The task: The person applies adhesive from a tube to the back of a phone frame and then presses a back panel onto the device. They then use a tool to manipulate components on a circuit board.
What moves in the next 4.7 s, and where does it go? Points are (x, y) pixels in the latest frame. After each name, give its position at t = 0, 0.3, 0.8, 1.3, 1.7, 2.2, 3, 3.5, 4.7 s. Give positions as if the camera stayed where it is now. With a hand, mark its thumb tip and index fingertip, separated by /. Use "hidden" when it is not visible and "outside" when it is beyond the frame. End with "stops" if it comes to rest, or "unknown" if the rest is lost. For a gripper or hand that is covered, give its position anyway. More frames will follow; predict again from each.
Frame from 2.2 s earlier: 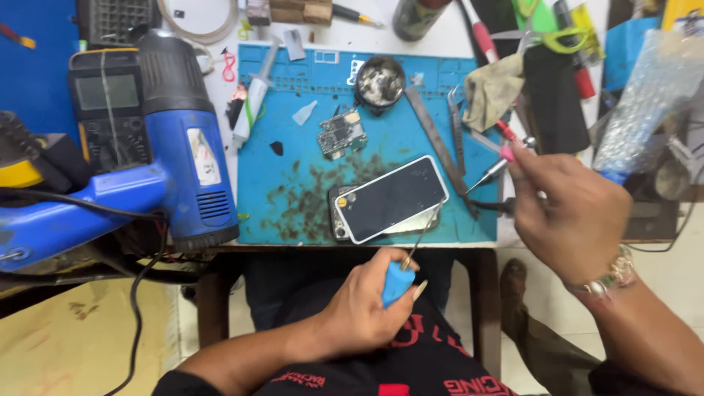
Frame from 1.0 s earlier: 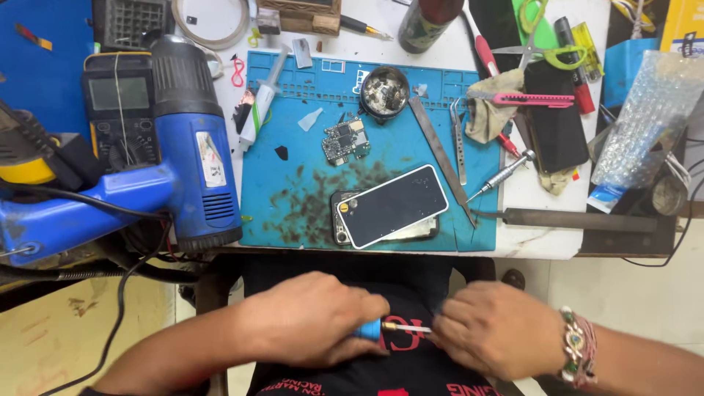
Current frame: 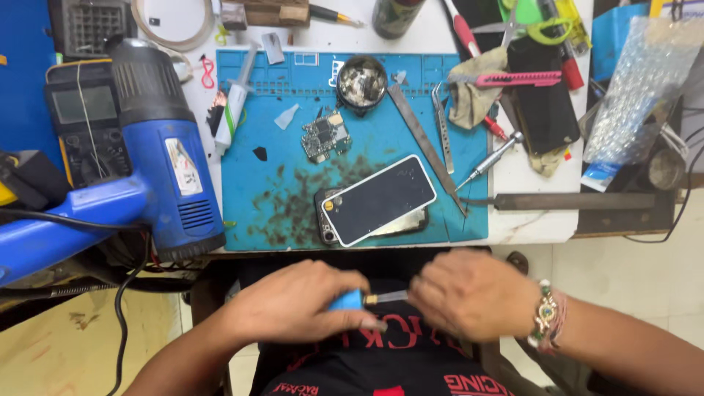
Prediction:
blue rotary tool with metal rod: (348, 300) (346, 342) (369, 262) (474, 257) (471, 250) (466, 249) (460, 249) (457, 250) (471, 263)
white-edged phone back panel: (378, 200) (378, 200) (378, 200) (378, 200) (394, 184) (389, 184) (386, 184) (387, 185) (390, 189)
left hand: (374, 330)/(357, 305) (362, 369)/(362, 338) (383, 277)/(391, 250) (403, 217)/(380, 146) (402, 221)/(381, 157) stops
right hand: (413, 306)/(417, 289) (439, 352)/(462, 349) (472, 266)/(478, 256) (461, 265)/(480, 240) (453, 252)/(480, 233) (450, 251)/(475, 235) (444, 252)/(468, 233) (442, 253)/(467, 231) (454, 263)/(481, 248)

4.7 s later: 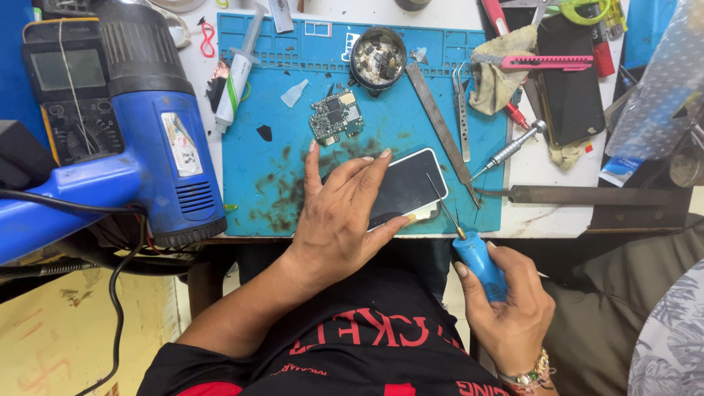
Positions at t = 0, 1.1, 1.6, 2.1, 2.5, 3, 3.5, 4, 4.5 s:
blue rotary tool with metal rod: (480, 265) (477, 282) (471, 285) (468, 283) (460, 285) (449, 287) (443, 289) (439, 289) (472, 271)
left hand: (407, 223)/(383, 151) (406, 222)/(382, 151) (406, 222)/(383, 151) (406, 222)/(382, 151) (414, 255)/(380, 151) (414, 263)/(379, 149) (413, 263)/(379, 148) (414, 263)/(378, 148) (406, 279)/(364, 149)
right hand: (461, 264)/(490, 249) (461, 284)/(488, 268) (456, 286)/(482, 268) (453, 285)/(479, 268) (446, 289)/(471, 270) (437, 292)/(461, 271) (429, 294)/(453, 271) (426, 294)/(449, 271) (462, 276)/(486, 260)

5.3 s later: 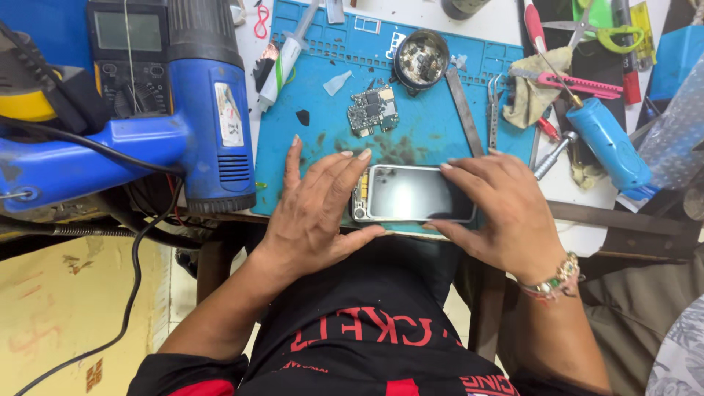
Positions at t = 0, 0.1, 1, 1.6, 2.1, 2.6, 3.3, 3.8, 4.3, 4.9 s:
white-edged phone back panel: (424, 194) (438, 192) (398, 101) (374, 108) (371, 86) (362, 90) stops
blue and white adhesive tube: (638, 194) (638, 194) (638, 194) hidden hidden hidden (439, 217) (427, 173) (420, 164) (480, 181)
bubble wrap sleeve: (675, 130) (675, 130) (675, 130) (651, 120) (680, 128) (618, 112) stops
left hand: (382, 233)/(365, 153) (381, 232)/(362, 150) (386, 219)/(371, 146) (389, 232)/(369, 133) (401, 187)/(349, 102) (328, 158)/(327, 135) (300, 168)/(311, 170) (378, 228)/(330, 191) (377, 222)/(337, 188) (378, 220)/(341, 189)
right hand: (433, 222)/(446, 166) (450, 221)/(469, 166) (466, 148)/(489, 119) (623, 183)/(651, 183) (650, 198)/(675, 194) unknown

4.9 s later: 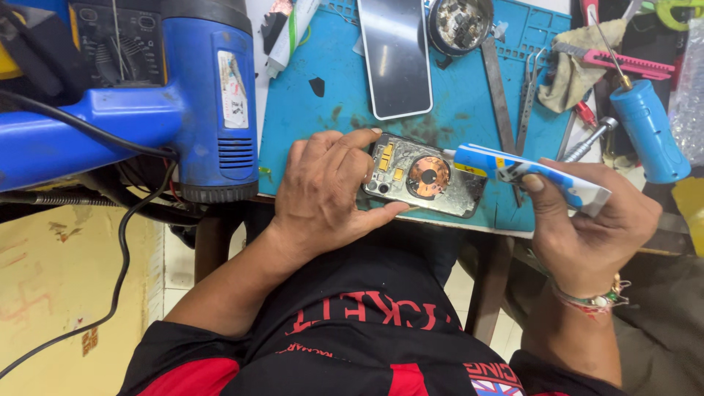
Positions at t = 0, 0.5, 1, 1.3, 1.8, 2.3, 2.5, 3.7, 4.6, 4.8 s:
blue and white adhesive tube: (528, 177) (574, 210) (547, 257) (550, 238) (454, 170) (422, 214) (419, 229) (450, 229) (522, 252) (544, 259)
left hand: (399, 207)/(363, 171) (400, 208)/(362, 173) (401, 207)/(363, 174) (399, 207)/(362, 171) (385, 208)/(355, 176) (385, 203)/(354, 176) (383, 204)/(355, 177) (377, 209)/(358, 175) stops
right hand: (530, 168)/(547, 167) (581, 213)/(594, 208) (555, 255)/(568, 254) (548, 232)/(557, 233) (455, 174)/(473, 169) (427, 218)/(441, 212) (426, 234)/(432, 226) (446, 227)/(463, 220) (521, 245)/(540, 250) (547, 258)/(566, 255)

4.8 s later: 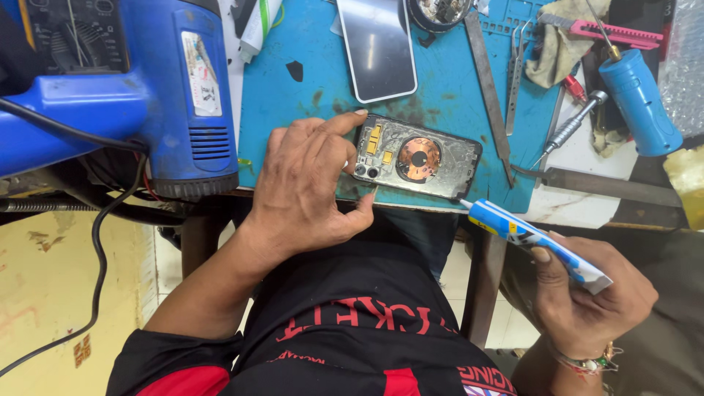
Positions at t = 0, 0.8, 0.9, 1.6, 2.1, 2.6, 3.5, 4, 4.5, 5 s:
blue and white adhesive tube: (537, 243) (539, 224) (547, 195) (530, 226) (526, 228) (528, 225) (484, 220) (480, 188) (472, 170) (466, 182)
right hand: (540, 242)/(559, 237) (547, 222)/(558, 219) (551, 201)/(564, 201) (537, 222)/(549, 220) (535, 218)/(545, 221) (532, 217)/(539, 218) (488, 216)/(500, 213) (485, 184)/(500, 180) (479, 162)/(492, 162) (468, 173)/(487, 173)

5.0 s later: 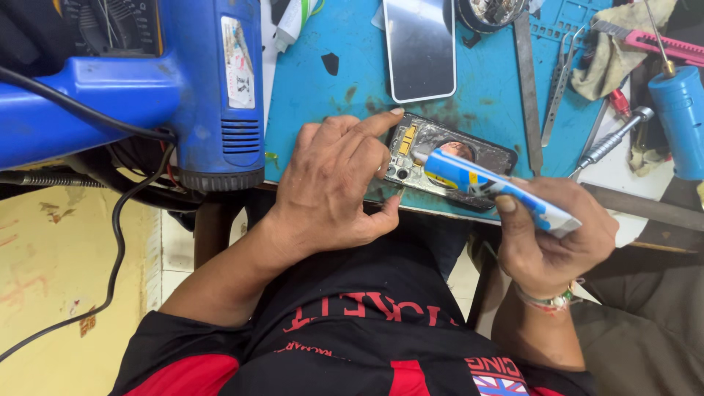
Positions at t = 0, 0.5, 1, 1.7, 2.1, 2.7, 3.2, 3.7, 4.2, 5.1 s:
blue and white adhesive tube: (500, 190) (497, 199) (502, 166) (489, 177) (488, 184) (483, 180) (495, 158) (492, 160) (516, 169) (510, 214)
right hand: (505, 181)/(524, 182) (500, 191)/(519, 191) (506, 163)/(521, 164) (492, 171)/(509, 171) (487, 179)/(505, 181) (484, 174)/(503, 172) (497, 154)/(512, 152) (498, 154)/(514, 156) (516, 164)/(532, 166) (512, 200)/(530, 203)

